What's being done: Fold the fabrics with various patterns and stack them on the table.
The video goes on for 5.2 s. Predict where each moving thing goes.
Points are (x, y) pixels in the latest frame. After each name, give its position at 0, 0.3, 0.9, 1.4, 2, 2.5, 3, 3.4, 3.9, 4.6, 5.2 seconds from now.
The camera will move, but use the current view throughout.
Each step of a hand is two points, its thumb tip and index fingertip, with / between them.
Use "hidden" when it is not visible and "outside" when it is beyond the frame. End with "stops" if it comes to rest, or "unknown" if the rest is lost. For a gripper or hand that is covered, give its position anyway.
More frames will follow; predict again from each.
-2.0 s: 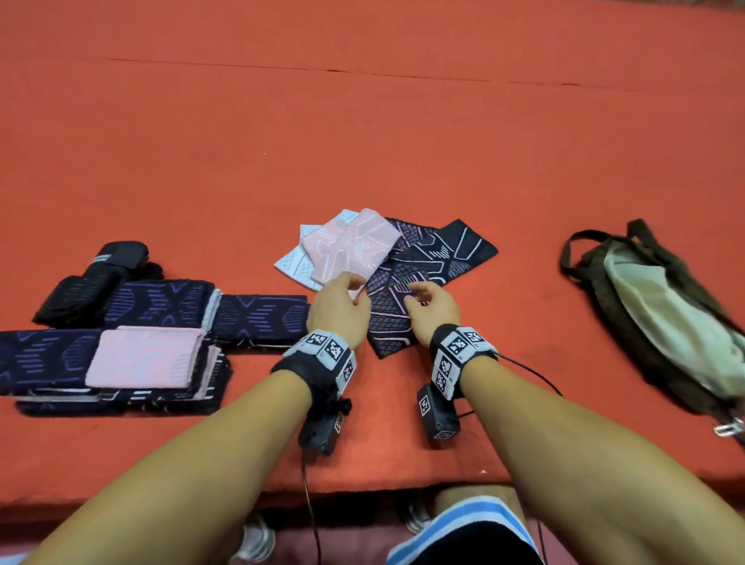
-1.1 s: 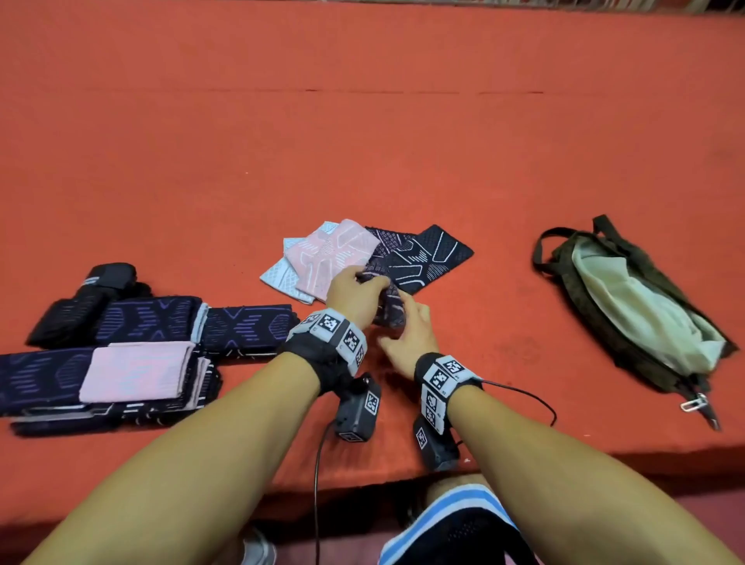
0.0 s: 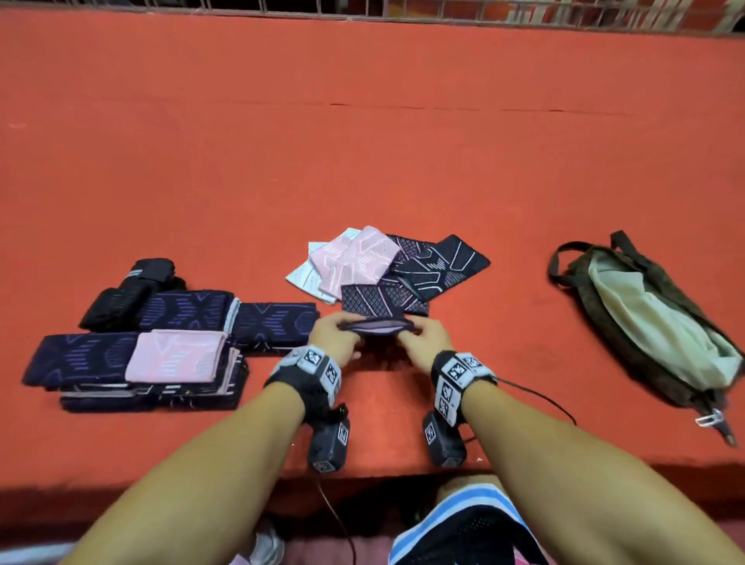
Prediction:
dark purple patterned fabric sleeve: (380, 315) (374, 335) (374, 341) (375, 342) (373, 337) (373, 362) (376, 361) (375, 360) (378, 350) (286, 316) (269, 312)
left hand: (356, 339)/(365, 320) (354, 354)/(356, 351) (348, 367)/(337, 364) (350, 387)/(353, 354) (350, 351)/(349, 351) (354, 372)/(348, 369) (352, 351)/(349, 357) (358, 358)/(345, 358) (359, 347)/(345, 349) (263, 312)/(262, 301) (297, 285)/(300, 274)
right hand: (398, 333)/(388, 329) (390, 353)/(388, 365) (402, 359)/(399, 365) (397, 365)/(387, 354) (388, 356)/(391, 366) (392, 356)/(390, 367) (399, 362)/(397, 364) (395, 352)/(407, 357) (396, 344)/(410, 346) (295, 323)/(301, 315) (330, 293)/(325, 286)

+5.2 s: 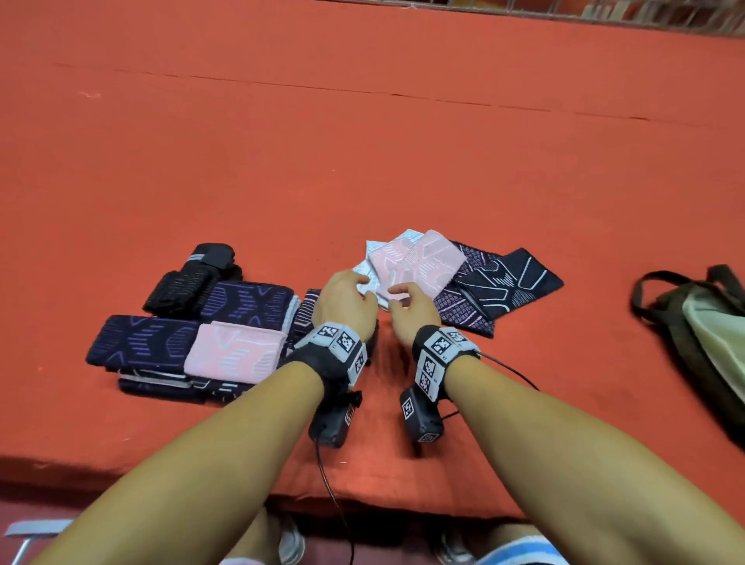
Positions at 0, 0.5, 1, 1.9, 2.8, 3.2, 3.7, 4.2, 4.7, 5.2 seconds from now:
pink patterned fabric sleeve: (419, 264) (418, 265) (461, 328) (445, 356) (440, 369) (441, 370) (442, 372) (440, 387) (438, 384) (437, 362)
left hand: (364, 290)/(366, 278) (385, 294)/(398, 292) (440, 365)/(427, 329) (419, 366)/(421, 373) (415, 385)/(411, 387) (418, 415)/(423, 386) (424, 379)/(416, 388) (411, 382)/(408, 388) (414, 380)/(404, 381) (410, 353)/(400, 359)
right hand: (393, 302)/(389, 292) (413, 295)/(413, 281) (488, 340)/(478, 338) (463, 374)/(456, 370) (463, 392)/(469, 382) (457, 393)/(458, 381) (463, 395)/(459, 387) (461, 387)/(468, 384) (461, 386)/(472, 398) (459, 360)/(472, 360)

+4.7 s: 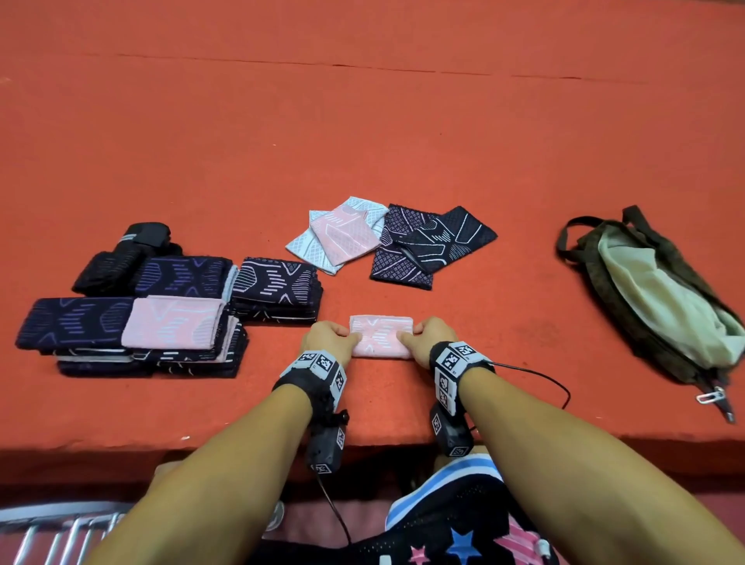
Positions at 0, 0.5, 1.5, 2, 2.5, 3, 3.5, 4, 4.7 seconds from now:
pink patterned fabric sleeve: (381, 335) (373, 312) (275, 276) (266, 274) stops
pink patterned fabric sleeve: (345, 233) (345, 233) (345, 233) (345, 233) (343, 227) (345, 225) (383, 260) (377, 301) (370, 329)
left hand: (357, 334)/(349, 337) (345, 306)/(337, 312) (257, 288)/(250, 275) (299, 259)/(298, 242) (349, 239)/(338, 238) (347, 243)/(349, 236) (367, 277)/(382, 263) (372, 327)/(373, 339) (345, 338)/(343, 359)
right hand: (401, 334)/(413, 344) (394, 309)/(405, 307) (281, 294)/(292, 271) (338, 256)/(344, 251) (376, 240)/(367, 234) (375, 235)/(364, 228) (409, 279)/(398, 278) (408, 337)/(402, 338) (388, 350)/(397, 352)

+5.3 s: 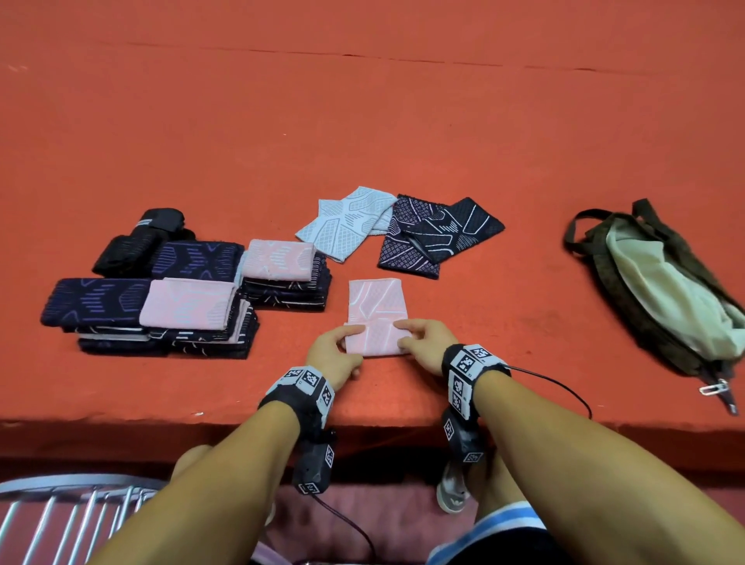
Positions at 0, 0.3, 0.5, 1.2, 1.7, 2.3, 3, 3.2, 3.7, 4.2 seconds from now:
pink patterned fabric sleeve: (376, 316) (377, 310) (378, 309) (378, 330) (375, 328) (300, 331) (281, 331) stops
light blue patterned fabric sleeve: (345, 222) (345, 222) (345, 222) (345, 222) (345, 222) (345, 222) (345, 222) (345, 222) (347, 217) (404, 268)
left hand: (353, 363)/(361, 329) (357, 337)/(359, 324) (364, 331)/(357, 332) (350, 325)/(345, 344) (361, 329)/(347, 332) (289, 339)/(279, 330) (347, 267)/(354, 261) (349, 253)/(351, 249) (357, 266)/(355, 261) (377, 314)/(362, 280)
right hand: (397, 346)/(390, 328) (397, 349)/(394, 331) (398, 328)/(402, 331) (402, 327)/(404, 325) (399, 326)/(411, 333) (320, 334)/(320, 328) (366, 269)/(356, 262) (360, 249)/(354, 237) (363, 243)/(356, 238) (427, 285)/(410, 286)

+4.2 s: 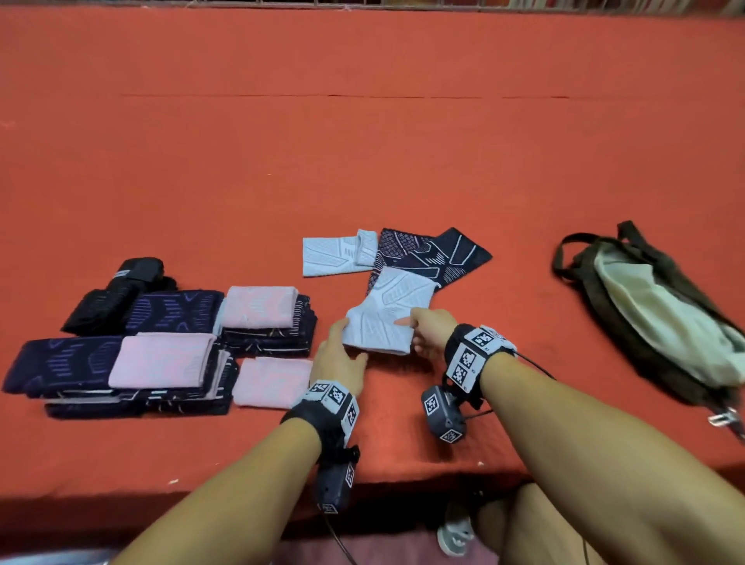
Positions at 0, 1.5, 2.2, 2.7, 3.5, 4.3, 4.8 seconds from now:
light blue patterned fabric sleeve: (388, 310) (387, 357) (384, 356) (382, 347) (383, 363) (347, 348) (283, 369)
left hand: (364, 357)/(348, 321) (369, 381)/(361, 376) (371, 382)/(356, 366) (356, 376)/(362, 368) (366, 372)/(350, 337) (316, 346)/(317, 336) (260, 371)/(256, 366)
right hand: (414, 323)/(397, 325) (421, 377)/(427, 361) (404, 394)/(403, 363) (410, 368)/(413, 369) (408, 352)/(413, 344) (369, 347)/(377, 337) (298, 369)/(304, 362)

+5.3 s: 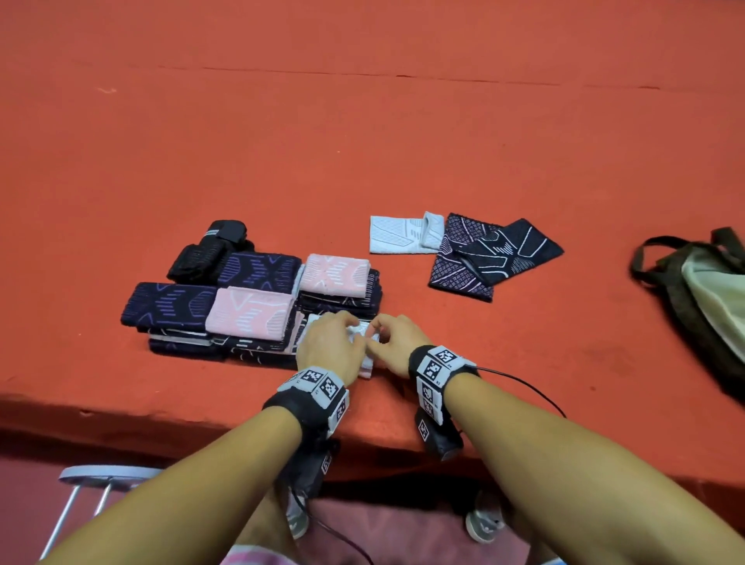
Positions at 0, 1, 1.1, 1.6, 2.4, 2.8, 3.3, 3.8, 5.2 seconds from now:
light blue patterned fabric sleeve: (362, 341) hidden hidden (338, 339) stops
black patterned fabric sleeve: (510, 250) (512, 245) (512, 247) (482, 267) (446, 332) (446, 342) (446, 341) (446, 338) (454, 343)
left hand: (358, 332)/(356, 319) (461, 274)/(462, 263) (458, 277)/(458, 266) (432, 308)/(448, 261) (433, 350)/(428, 348) (429, 352)/(426, 340) (429, 355)/(425, 336) (439, 382)/(443, 348) (431, 335)/(437, 316)
right hand: (364, 343)/(367, 337) (483, 279)/(494, 256) (480, 278)/(490, 257) (482, 297)/(475, 294) (471, 355)/(470, 354) (464, 350)/(470, 338) (455, 366)/(466, 352) (455, 368)/(459, 351) (468, 338)/(473, 323)

